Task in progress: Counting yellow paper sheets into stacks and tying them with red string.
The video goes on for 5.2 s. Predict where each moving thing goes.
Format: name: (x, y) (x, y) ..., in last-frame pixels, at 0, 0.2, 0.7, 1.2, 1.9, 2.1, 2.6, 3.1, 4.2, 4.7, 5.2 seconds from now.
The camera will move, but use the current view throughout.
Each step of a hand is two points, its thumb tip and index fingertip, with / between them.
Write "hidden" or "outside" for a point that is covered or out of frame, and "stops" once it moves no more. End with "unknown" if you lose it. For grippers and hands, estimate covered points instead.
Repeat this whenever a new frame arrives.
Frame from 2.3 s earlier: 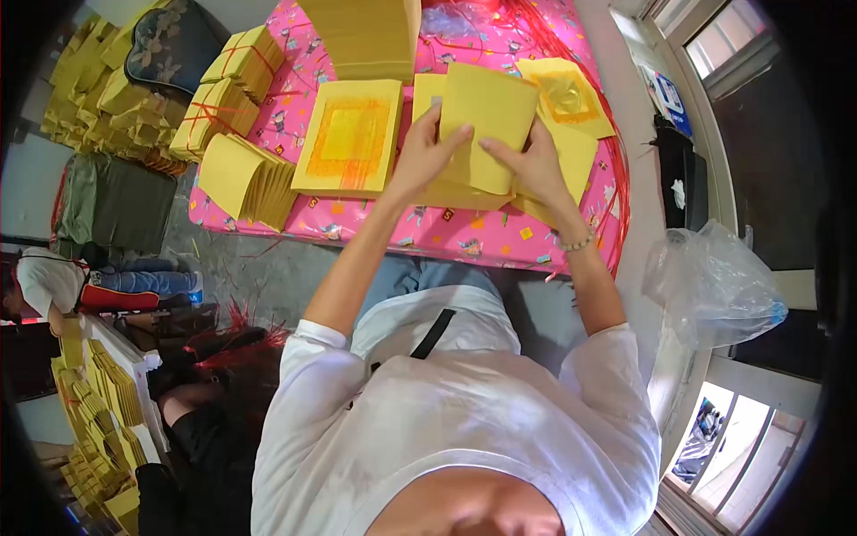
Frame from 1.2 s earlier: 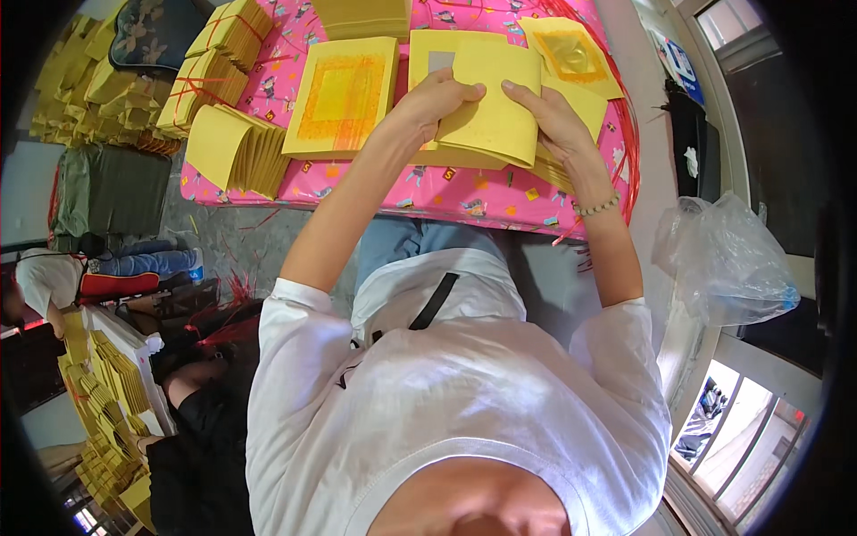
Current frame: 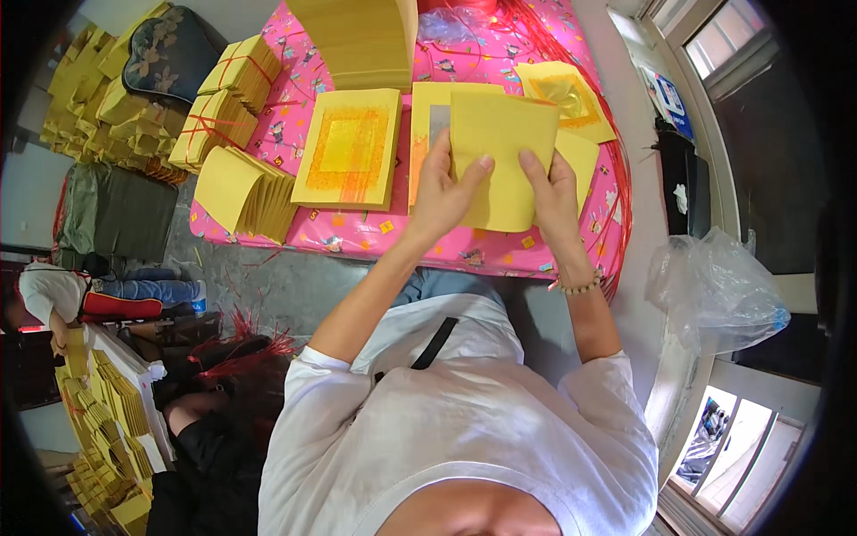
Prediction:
folded bunch of yellow paper sheets: (501, 158) (492, 155) (491, 156) (497, 180) (504, 172) (508, 174) (512, 190) (555, 164) (556, 177) (560, 178) (563, 170)
left hand: (491, 158)/(482, 126) (484, 145)/(482, 124) (484, 146)/(482, 131) (488, 168)/(484, 142) (495, 159)/(494, 136) (495, 160)/(493, 136) (503, 175)/(502, 149) (552, 148)/(545, 140) (546, 167)/(533, 143) (549, 167)/(555, 153) (549, 167)/(557, 154)
right hand: (521, 152)/(514, 138) (512, 138)/(503, 137) (514, 132)/(506, 132) (540, 133)/(531, 140) (528, 187)/(519, 188) (526, 198)/(519, 197) (536, 223)/(531, 224) (585, 157)/(583, 165) (571, 170)/(580, 174) (596, 198)/(597, 193) (563, 259)/(570, 238)

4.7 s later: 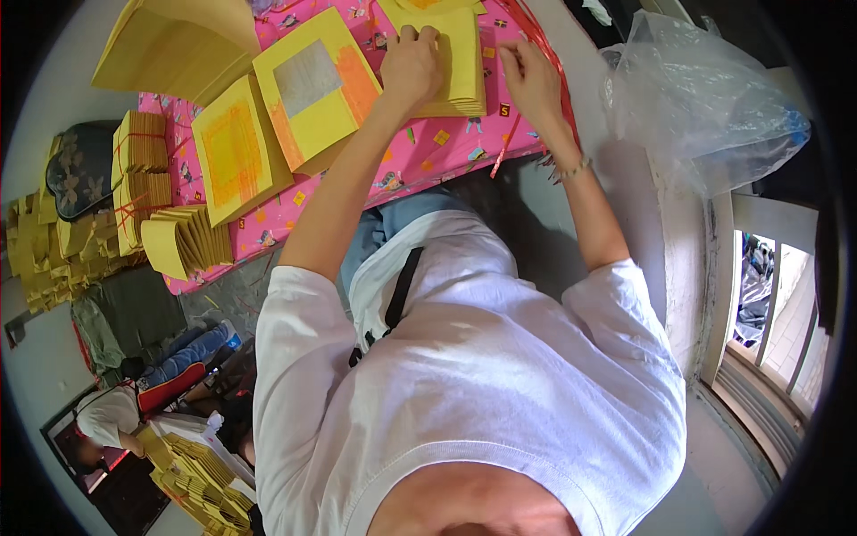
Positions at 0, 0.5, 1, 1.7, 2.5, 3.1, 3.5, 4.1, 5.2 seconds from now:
folded bunch of yellow paper sheets: hidden hidden hidden hidden (310, 85) (311, 85) (306, 80) (305, 63) (314, 88)
left hand: (434, 52)/(433, 34) (433, 51)/(436, 34) (434, 53)/(434, 35) (417, 52)/(421, 30) (340, 142)/(333, 133) (337, 135)/(332, 133) (335, 122)/(327, 106) (299, 106)/(295, 87) (302, 103)/(277, 87)
right hand: (500, 56)/(501, 51) (500, 138)/(494, 112) (494, 136)/(492, 107) (494, 96)/(489, 72) (394, 114)/(391, 101) (389, 106)/(391, 96) (368, 86)/(371, 74) (331, 103)/(320, 52) (324, 106)/(320, 74)

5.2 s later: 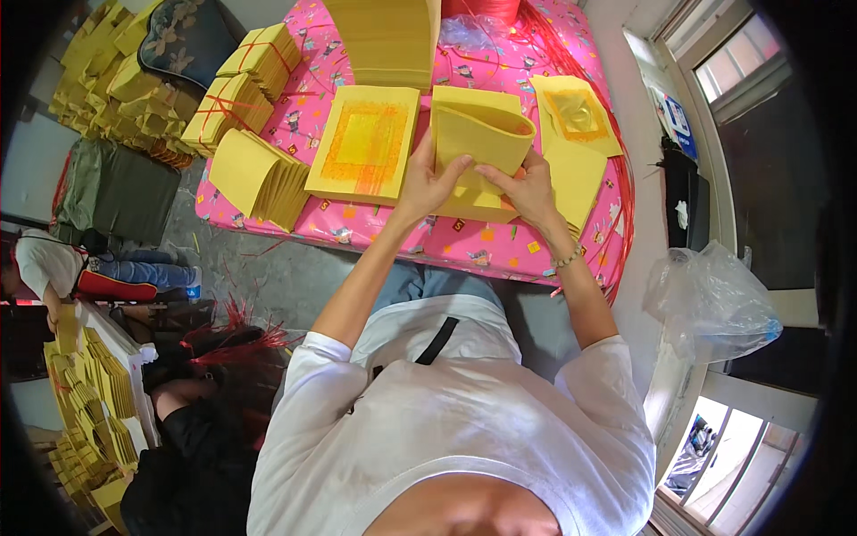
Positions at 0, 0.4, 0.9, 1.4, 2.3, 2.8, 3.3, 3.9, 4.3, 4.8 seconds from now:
folded bunch of yellow paper sheets: (479, 150) (485, 162) (503, 184) (509, 187) (489, 151) (493, 153) (510, 151) (538, 164) (564, 185) (581, 169)
left hand: (470, 156)/(459, 128) (474, 166)/(470, 133) (490, 182)/(474, 146) (499, 195)/(475, 158) (479, 162)/(477, 140) (485, 160)/(476, 130) (509, 145)/(497, 126) (532, 163)/(524, 129) (557, 181)/(553, 147) (570, 161)/(565, 139)
right hand: (481, 170)/(489, 143) (505, 164)/(515, 127) (553, 172)/(511, 160) (553, 176)/(518, 162) (504, 159)/(511, 134) (505, 158)/(504, 139) (529, 130)/(517, 128) (565, 136)/(550, 132) (601, 146)/(586, 146) (589, 182)/(578, 184)

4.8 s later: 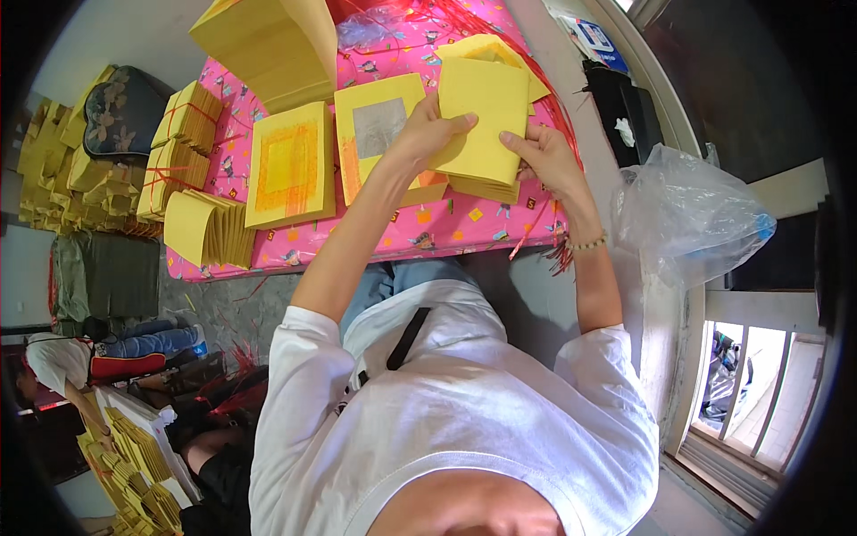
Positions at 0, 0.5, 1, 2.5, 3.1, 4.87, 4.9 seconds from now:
folded bunch of yellow paper sheets: hidden hidden hidden (385, 135) (385, 135) (384, 120) (389, 118)
left hand: (478, 116)/(471, 98) (480, 123)/(474, 108) (485, 125)/(478, 111) (444, 170)/(441, 137) (400, 196)/(395, 177) (371, 156)/(367, 141) (366, 154)/(363, 140)
right hand: (504, 131)/(498, 137) (516, 136)/(509, 142) (509, 119)/(531, 96) (503, 141)/(515, 113) (460, 167)/(456, 147) (409, 141)/(423, 91) (404, 143)/(420, 92)

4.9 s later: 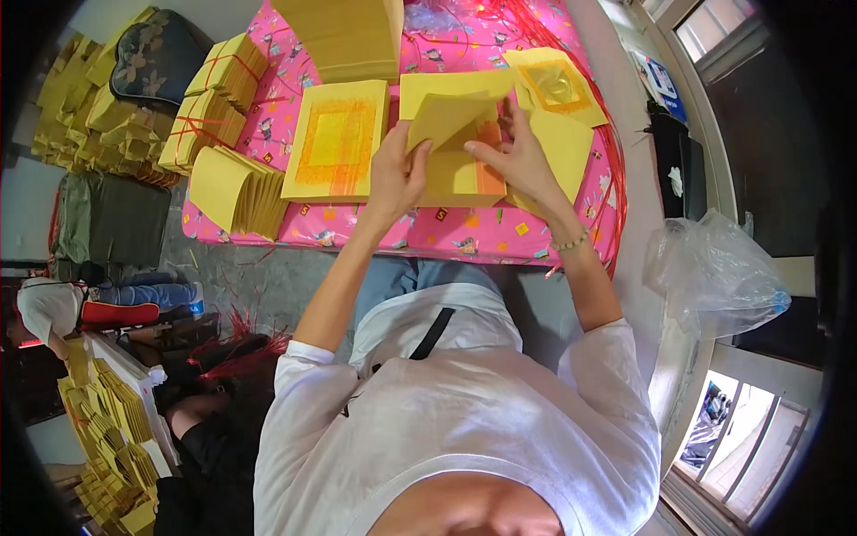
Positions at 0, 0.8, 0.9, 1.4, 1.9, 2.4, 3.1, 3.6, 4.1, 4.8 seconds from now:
folded bunch of yellow paper sheets: (455, 114) (446, 130) (447, 131) (444, 142) (449, 123) (456, 126) (463, 138) (470, 157) (513, 138) (548, 126)
left hand: (428, 147)/(426, 132) (426, 139)/(411, 107) (427, 143)/(416, 114) (428, 148)/(420, 126) (440, 119)/(437, 107) (450, 117)/(452, 110) (454, 133)/(446, 107) (460, 153)/(457, 121) (500, 131)/(496, 105) (544, 116)/(540, 103)
right hand: (469, 144)/(493, 95) (449, 160)/(456, 121) (450, 164)/(458, 123) (452, 163)/(457, 134) (459, 124)/(461, 109) (466, 120)/(462, 118) (485, 114)/(475, 109) (521, 116)/(510, 125) (532, 151)/(527, 153) (571, 165)/(569, 171)

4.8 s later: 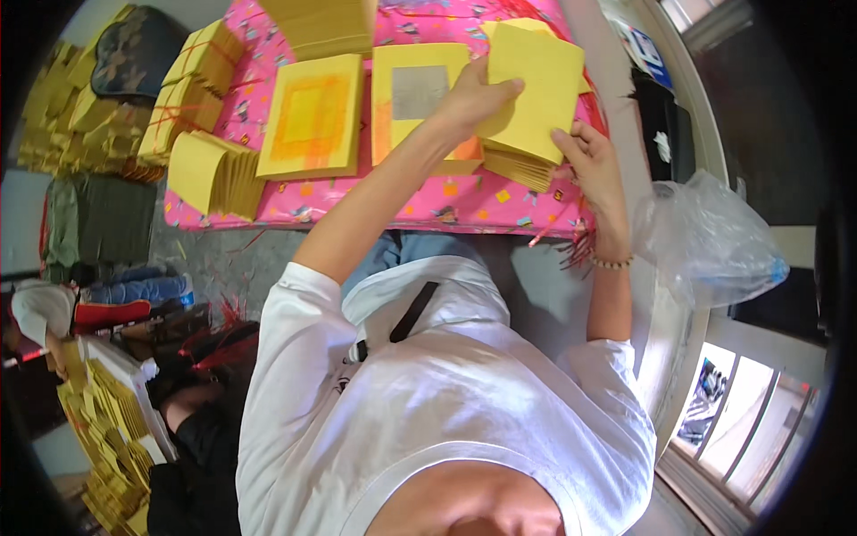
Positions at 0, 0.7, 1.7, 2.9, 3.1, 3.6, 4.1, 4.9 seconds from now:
folded bunch of yellow paper sheets: (530, 92) (532, 128) hidden hidden hidden hidden hidden hidden
stack of folded yellow paper: (520, 161) (520, 161) (535, 131) (421, 84) (423, 84) (425, 88) (434, 89) (417, 74)
left hand: (525, 81)/(521, 69) (528, 118)/(508, 104) (527, 125)/(503, 106) (413, 94)/(387, 64) (414, 94)/(384, 66) (462, 136)/(441, 76) (462, 137)/(448, 83) (465, 129)/(425, 57)
right hand: (554, 130)/(553, 137) (549, 156)/(560, 159) (545, 152)/(539, 152) (458, 88)/(474, 82) (463, 39)/(479, 26) (451, 39)/(443, 40) (456, 40)/(447, 41) (480, 7)/(472, 0)

